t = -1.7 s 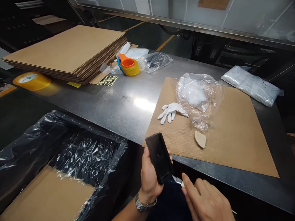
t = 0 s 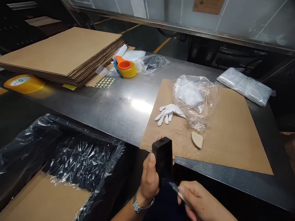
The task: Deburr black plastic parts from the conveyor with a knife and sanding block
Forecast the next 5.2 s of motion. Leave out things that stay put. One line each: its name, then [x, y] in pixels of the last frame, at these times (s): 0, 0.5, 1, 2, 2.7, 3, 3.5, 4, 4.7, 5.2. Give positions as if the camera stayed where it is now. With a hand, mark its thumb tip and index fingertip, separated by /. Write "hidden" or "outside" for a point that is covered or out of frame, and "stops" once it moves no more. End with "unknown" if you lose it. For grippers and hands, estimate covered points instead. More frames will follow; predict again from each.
black rectangular plastic part: [165, 160] [170, 159] [179, 166] [181, 177] [179, 174] [185, 172] [200, 177] [198, 181] [196, 179] [194, 180]
slim metal utility knife: [183, 197] [219, 145] [229, 149] stops
right hand: [178, 188]/[179, 208] [216, 148]/[215, 147] [173, 190]/[169, 179] [188, 171]/[188, 151] [186, 194]/[187, 159] [195, 173]/[193, 152] [197, 157]/[190, 152] [198, 163]/[191, 151] [196, 163]/[193, 150] [194, 163]/[191, 151]

